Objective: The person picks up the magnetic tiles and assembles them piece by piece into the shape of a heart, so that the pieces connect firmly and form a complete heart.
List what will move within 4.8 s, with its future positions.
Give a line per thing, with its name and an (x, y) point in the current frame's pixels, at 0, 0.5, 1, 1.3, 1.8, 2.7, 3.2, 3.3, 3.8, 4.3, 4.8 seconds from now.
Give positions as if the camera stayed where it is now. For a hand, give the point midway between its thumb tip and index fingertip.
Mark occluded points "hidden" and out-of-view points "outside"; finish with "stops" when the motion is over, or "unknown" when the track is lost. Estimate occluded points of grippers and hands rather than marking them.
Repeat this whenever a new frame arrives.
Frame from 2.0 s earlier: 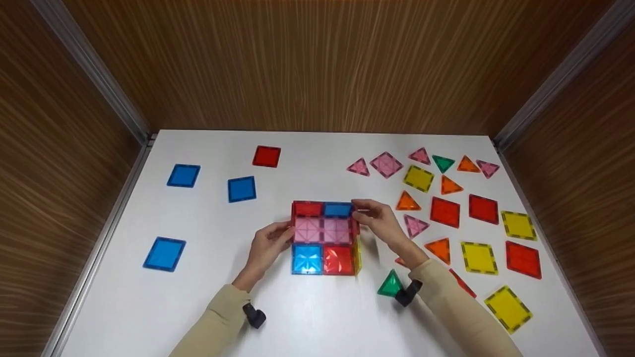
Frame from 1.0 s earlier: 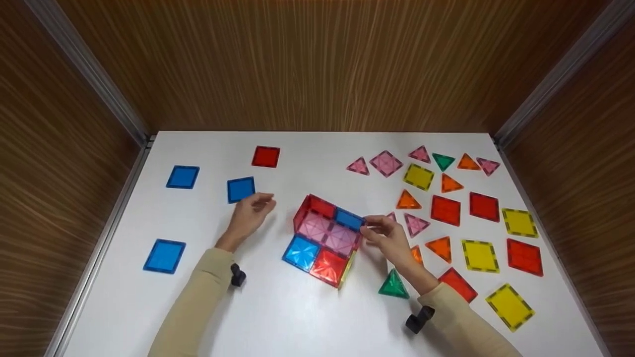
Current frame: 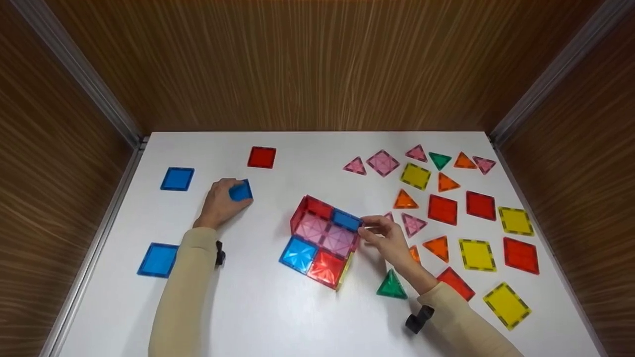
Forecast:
blue square magnetic tile: (238, 191) (243, 196) (246, 203) (252, 211) (270, 236) (284, 244) (289, 226) (291, 224) (293, 221) (305, 213) (308, 208)
left hand: (251, 188) (252, 195) (256, 200) (264, 207) (281, 228) (293, 236) (292, 221) (293, 219) (288, 221) (299, 209) (299, 199)
right hand: (364, 222) (364, 221) (365, 223) (365, 222) (364, 222) (365, 222) (367, 236) (366, 239) (361, 226) (367, 234) (369, 232)

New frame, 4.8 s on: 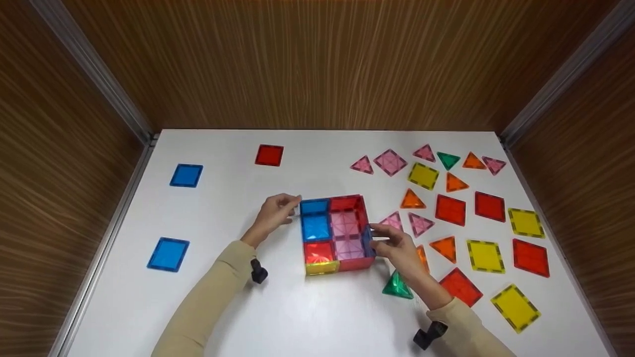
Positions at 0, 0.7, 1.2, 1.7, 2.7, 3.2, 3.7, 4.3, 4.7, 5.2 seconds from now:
red square magnetic tile: (269, 155) (269, 155) (268, 162) (264, 177) (266, 181) (280, 199) (293, 226) (300, 220) stops
left hand: (305, 197) (280, 165) (277, 176) (271, 188) (277, 179) (287, 194) (298, 214) (307, 211) (306, 208) (261, 218)

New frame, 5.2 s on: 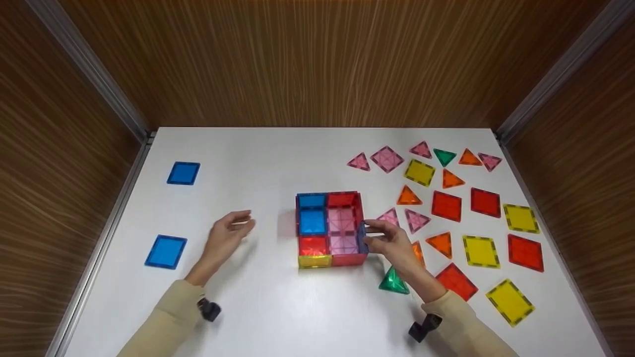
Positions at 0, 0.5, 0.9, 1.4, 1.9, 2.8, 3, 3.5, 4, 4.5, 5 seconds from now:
blue square magnetic tile: (166, 252) (166, 252) (166, 252) (167, 251) (212, 242) (285, 251) (291, 252) (297, 248) stops
left hand: (258, 215) (196, 235) (182, 245) (184, 246) (225, 238) (293, 242) (300, 239) (304, 235) (287, 213) (228, 174) (200, 171)

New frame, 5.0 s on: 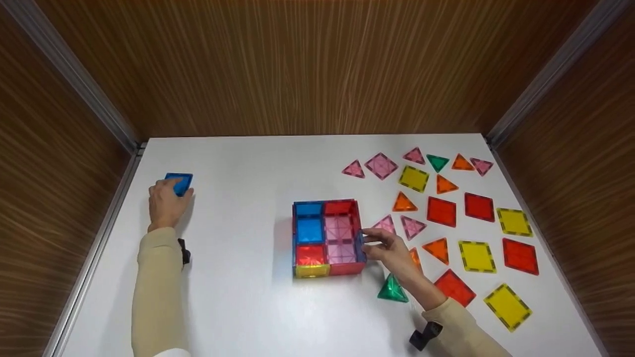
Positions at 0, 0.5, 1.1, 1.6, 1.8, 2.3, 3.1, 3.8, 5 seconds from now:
multicolored magnetic tile box: (327, 239) (328, 238) (328, 238) (327, 238) (327, 238) (328, 238) (328, 238) (319, 239) (295, 240)
blue square magnetic tile: (294, 259) (294, 259) (294, 259) (294, 259) (294, 259) (294, 259) (294, 259) (285, 259) (260, 260)
blue square magnetic tile: (177, 184) (177, 185) (179, 185) (209, 185) (223, 184) (280, 193) (310, 215) (303, 216) (280, 216)
left hand: (193, 183) (186, 187) (190, 186) (217, 188) (231, 189) (286, 200) (312, 223) (302, 220) (281, 223)
right hand: (369, 238) (368, 238) (368, 239) (368, 237) (368, 238) (368, 237) (368, 238) (359, 240) (400, 258)

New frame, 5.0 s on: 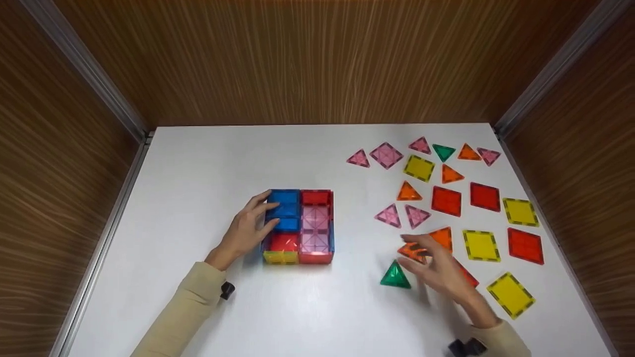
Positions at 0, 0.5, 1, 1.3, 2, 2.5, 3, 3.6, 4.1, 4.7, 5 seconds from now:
red square magnetic tile: (464, 278) (455, 279) (455, 278) (444, 261) (356, 216) (320, 205) (316, 204) stops
right hand: (403, 246) (452, 278) (455, 279) (443, 260) (357, 220) (324, 209) (318, 208) (337, 201) (419, 191) (447, 199) (450, 201)

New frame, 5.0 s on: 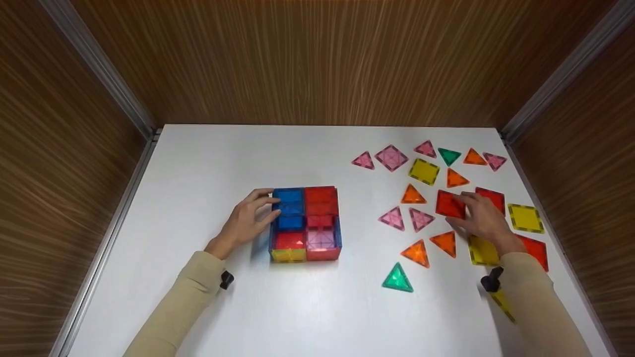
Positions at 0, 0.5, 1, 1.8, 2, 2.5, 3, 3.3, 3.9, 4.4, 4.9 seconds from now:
red square magnetic tile: (450, 204) (448, 207) (448, 206) (396, 204) (374, 210) (324, 227) (293, 234) stops
right hand: (454, 205) (450, 210) (451, 208) (402, 209) (379, 214) (329, 230) (297, 238) (294, 238) (301, 236) (367, 199) (413, 178)

